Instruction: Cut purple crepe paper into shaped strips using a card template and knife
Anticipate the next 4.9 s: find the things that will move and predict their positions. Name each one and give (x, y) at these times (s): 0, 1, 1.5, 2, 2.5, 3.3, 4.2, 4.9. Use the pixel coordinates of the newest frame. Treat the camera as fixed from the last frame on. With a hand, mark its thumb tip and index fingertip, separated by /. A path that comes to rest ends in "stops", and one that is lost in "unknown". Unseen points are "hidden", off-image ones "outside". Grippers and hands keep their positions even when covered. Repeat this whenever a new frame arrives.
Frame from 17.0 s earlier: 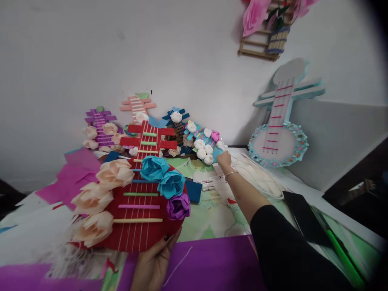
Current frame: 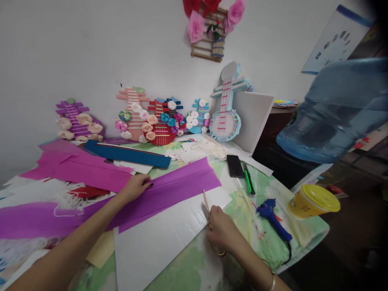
purple crepe paper sheet: (164, 192) (144, 179) (138, 226) (132, 227) (141, 219) (150, 222) (163, 219) (162, 220)
gold scissors: (209, 220) (245, 227) stops
thin wooden stick: (207, 203) (241, 210) (246, 216) stops
left hand: (152, 182)/(149, 186) (135, 175)/(143, 175) (138, 200)/(131, 205) (134, 200)/(130, 200) (148, 196)/(157, 186) (147, 207)/(161, 189) (163, 201)/(163, 187) (173, 221)/(174, 207)
right hand: (214, 229)/(210, 219) (244, 214)/(244, 214) (197, 197)/(199, 192) (182, 205)/(183, 198) (182, 212)/(180, 210) (191, 201)/(197, 179) (202, 193)/(216, 182) (190, 203)/(190, 191)

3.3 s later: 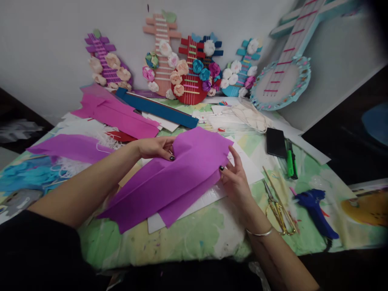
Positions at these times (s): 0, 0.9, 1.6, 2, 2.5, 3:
purple crepe paper sheet: (176, 176) (187, 177) (186, 177) (185, 168) (187, 160) (189, 158)
left hand: (174, 162)/(188, 148) (189, 161)/(189, 148) (196, 181)/(198, 169) (178, 134)/(179, 135) (174, 122)/(173, 118) unknown
right hand: (221, 168)/(230, 146) (231, 162)/(248, 155) (217, 170)/(217, 158) (218, 173)/(217, 160) (216, 179)/(212, 166) (214, 180)/(211, 169)

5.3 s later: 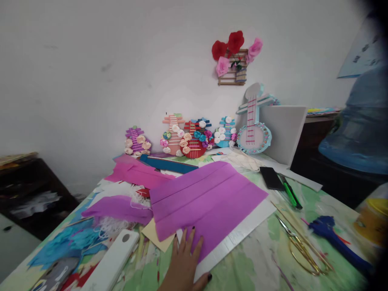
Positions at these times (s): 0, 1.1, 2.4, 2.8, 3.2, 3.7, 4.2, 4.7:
left hand: (206, 279)/(203, 238) (184, 283)/(198, 251) (194, 282)/(194, 256) (187, 279)/(188, 251) (188, 278)/(189, 252) (189, 278)/(192, 255) (189, 282)/(193, 258) (190, 283)/(195, 258)

